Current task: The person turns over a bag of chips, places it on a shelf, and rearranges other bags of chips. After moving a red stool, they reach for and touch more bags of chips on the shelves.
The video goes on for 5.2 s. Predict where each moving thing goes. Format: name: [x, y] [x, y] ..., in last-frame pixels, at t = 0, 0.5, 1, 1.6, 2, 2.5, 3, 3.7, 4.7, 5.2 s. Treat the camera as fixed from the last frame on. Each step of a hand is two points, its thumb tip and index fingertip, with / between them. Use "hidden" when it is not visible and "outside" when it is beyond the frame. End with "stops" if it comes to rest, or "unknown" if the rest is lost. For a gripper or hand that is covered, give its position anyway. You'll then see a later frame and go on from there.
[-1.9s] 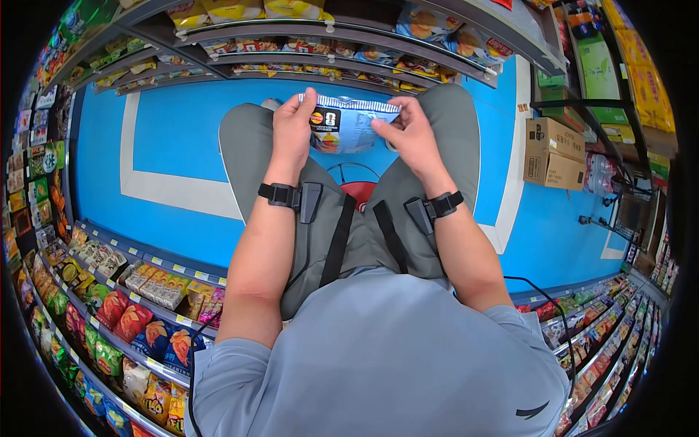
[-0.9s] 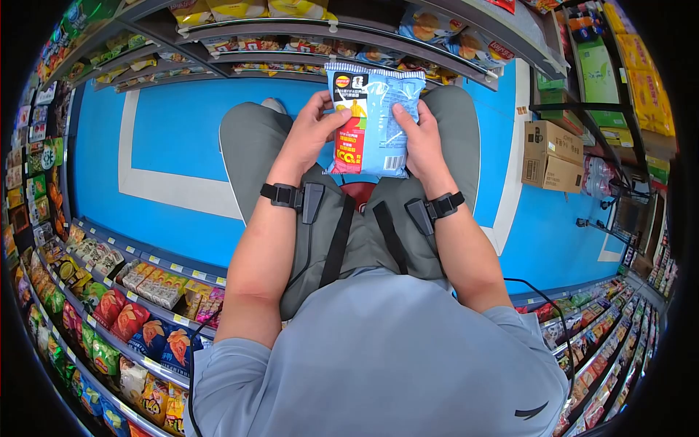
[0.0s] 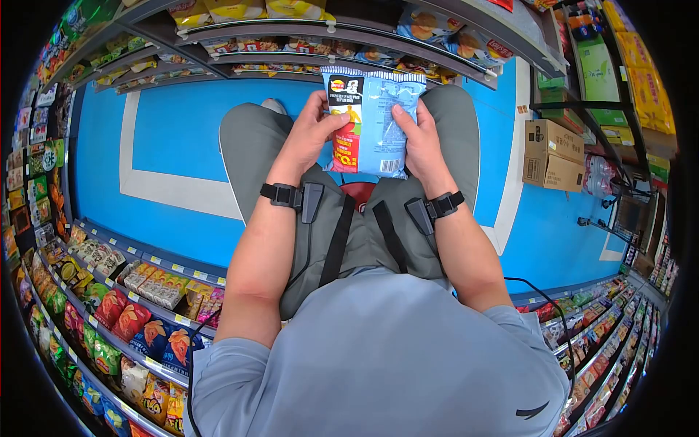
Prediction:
light blue Lay's chip bag: [370, 122] [369, 125] [358, 120] [366, 110] [368, 109] [356, 102] [361, 96] [353, 87] [347, 72] [344, 69]
left hand: [346, 112]/[341, 98] [352, 116]/[346, 98] [340, 104]/[336, 99] [354, 114]/[349, 102] [348, 108]/[350, 101] [335, 99]/[341, 95] [363, 128]/[349, 94] [342, 104]/[329, 87] [344, 103]/[322, 79] [340, 102]/[319, 77]
right hand: [395, 106]/[390, 98] [400, 103]/[392, 100] [369, 133]/[377, 100] [385, 112]/[380, 103] [397, 105]/[383, 107] [388, 110]/[370, 112] [396, 105]/[386, 111] [383, 110]/[377, 111] [389, 107]/[389, 100] [392, 105]/[386, 103]

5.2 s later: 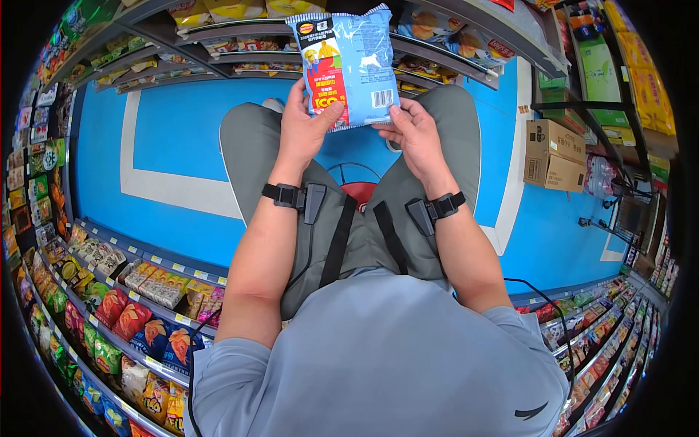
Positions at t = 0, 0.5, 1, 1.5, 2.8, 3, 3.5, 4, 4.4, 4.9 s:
light blue Lay's chip bag: [345, 69] [345, 66] [345, 66] [345, 67] [345, 67] [345, 67] [345, 67] [361, 72] [374, 110] [370, 104]
left hand: [341, 102]/[320, 77] [343, 102]/[319, 75] [340, 101]/[322, 77] [339, 100]/[322, 77] [341, 100]/[322, 76] [341, 100]/[323, 77] [339, 99]/[327, 80] [348, 105]/[324, 83] [356, 113]/[336, 89] [351, 105]/[336, 90]
right hand: [393, 105]/[388, 102] [397, 105]/[390, 100] [401, 104]/[389, 99] [402, 103]/[389, 99] [402, 104]/[389, 99] [402, 103]/[389, 99] [402, 104]/[389, 98] [387, 112]/[399, 85] [399, 107]/[385, 93] [404, 100]/[386, 94]

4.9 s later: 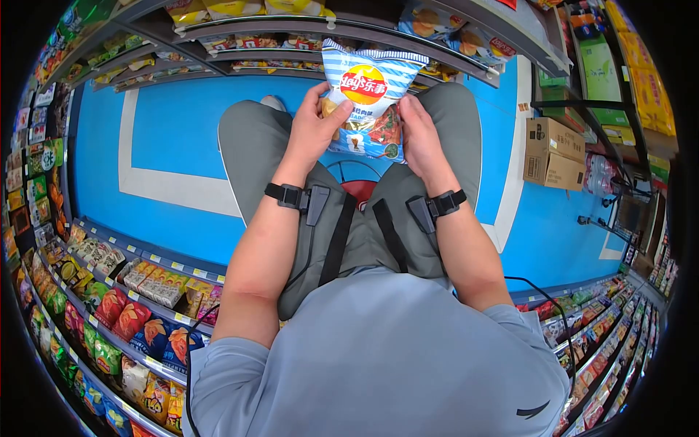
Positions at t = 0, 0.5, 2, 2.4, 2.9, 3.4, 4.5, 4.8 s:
light blue Lay's chip bag: [369, 102] [370, 111] [368, 114] [373, 121] [379, 128] [361, 113] [365, 20] [369, 16]
left hand: [350, 103]/[335, 88] [368, 130]/[352, 93] [337, 94]/[351, 95] [341, 96]/[361, 103] [346, 99]/[368, 113] [325, 88]/[343, 92] [351, 41]/[336, 9] [364, 16]/outside
right hand: [404, 98]/[385, 91] [369, 123]/[380, 105] [397, 101]/[389, 95] [410, 99]/[386, 97] [434, 94]/[399, 95] [408, 96]/[382, 96] [376, 44]/[388, 27] [383, 23]/[390, 14]

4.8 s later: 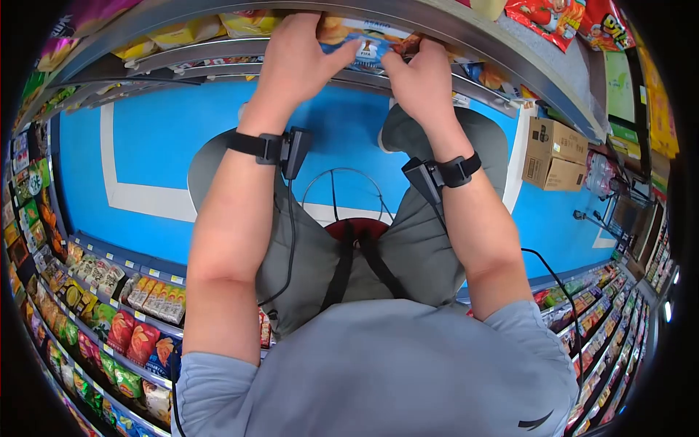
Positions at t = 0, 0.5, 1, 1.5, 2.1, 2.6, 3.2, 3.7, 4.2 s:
light blue Lay's chip bag: [366, 39] [367, 32] [361, 33] [360, 35] [358, 33] [356, 34] [351, 34] [370, 36] [384, 39]
left hand: [359, 46]/[333, 12] [348, 25]/[336, 3] [338, 28]/[332, 4] [337, 33]/[330, 22] [333, 19]/[333, 7] [315, 17]/[318, 5] [314, 12]/[316, 4] [341, 24]/[327, 17] [383, 64]/[373, 36]
right hand: [385, 53]/[395, 36] [389, 37]/[401, 17] [388, 35]/[404, 10] [383, 36]/[393, 28] [368, 46]/[384, 34] [364, 48]/[375, 44] [356, 51]/[367, 41] [355, 103]/[361, 85] [437, 76]/[461, 69]

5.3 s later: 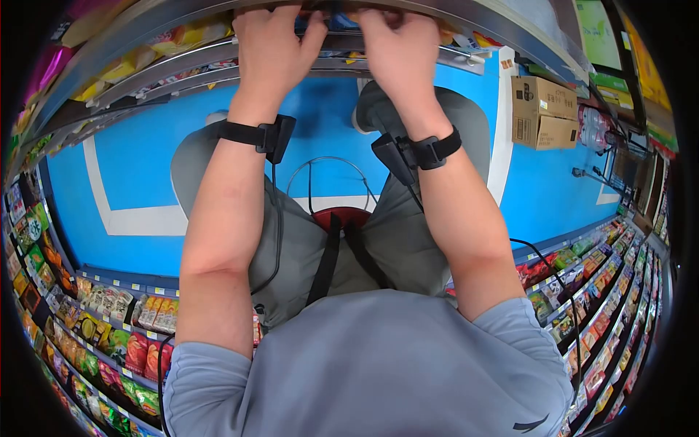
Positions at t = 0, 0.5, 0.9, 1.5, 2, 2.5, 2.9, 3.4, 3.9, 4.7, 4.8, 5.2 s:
light blue Lay's chip bag: [309, 19] [302, 17] [297, 18] [293, 14] [279, 19] stops
left hand: [321, 16]/outside [315, 13]/outside [312, 17]/outside [325, 23]/outside [339, 45]/[336, 31] [301, 76]/[295, 66] [254, 80]/[241, 62] [246, 81]/[237, 64] [251, 95]/[254, 79] [262, 93]/[266, 89] stops
right hand: [363, 10]/[368, 3] [398, 4]/outside [481, 25]/[478, 22] [485, 22]/[483, 15] [312, 140]/[317, 121] [288, 131]/[291, 112] [264, 101]/[267, 74] [245, 109]/[250, 82] [243, 119]/[248, 95] [247, 120]/[254, 97] stops

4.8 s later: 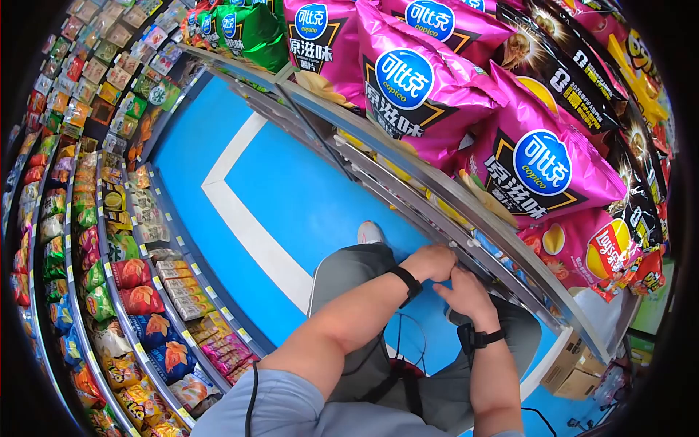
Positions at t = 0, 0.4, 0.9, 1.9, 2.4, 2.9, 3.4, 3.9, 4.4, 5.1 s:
small red potato snack bag: [647, 277] [647, 277] [647, 277] [647, 277] [647, 277] [647, 277] [647, 277] [646, 280] [635, 299] [632, 317]
left hand: [448, 271]/[448, 267] [448, 270]/[446, 265] [447, 269]/[448, 263] [454, 266]/[457, 259] [451, 317]/[453, 304] [446, 349]/[435, 346] [442, 330]/[435, 330] [456, 329]/[452, 328] [443, 323]/[440, 322] [448, 326]/[444, 325]
right hand: [437, 287]/[448, 274] [436, 286]/[448, 275] [437, 287]/[451, 275] [442, 286]/[453, 272] [440, 325]/[444, 308] [473, 363]/[477, 355] [525, 373]/[539, 366] [609, 297]/[639, 283] [607, 287]/[623, 279] [608, 302]/[612, 305]

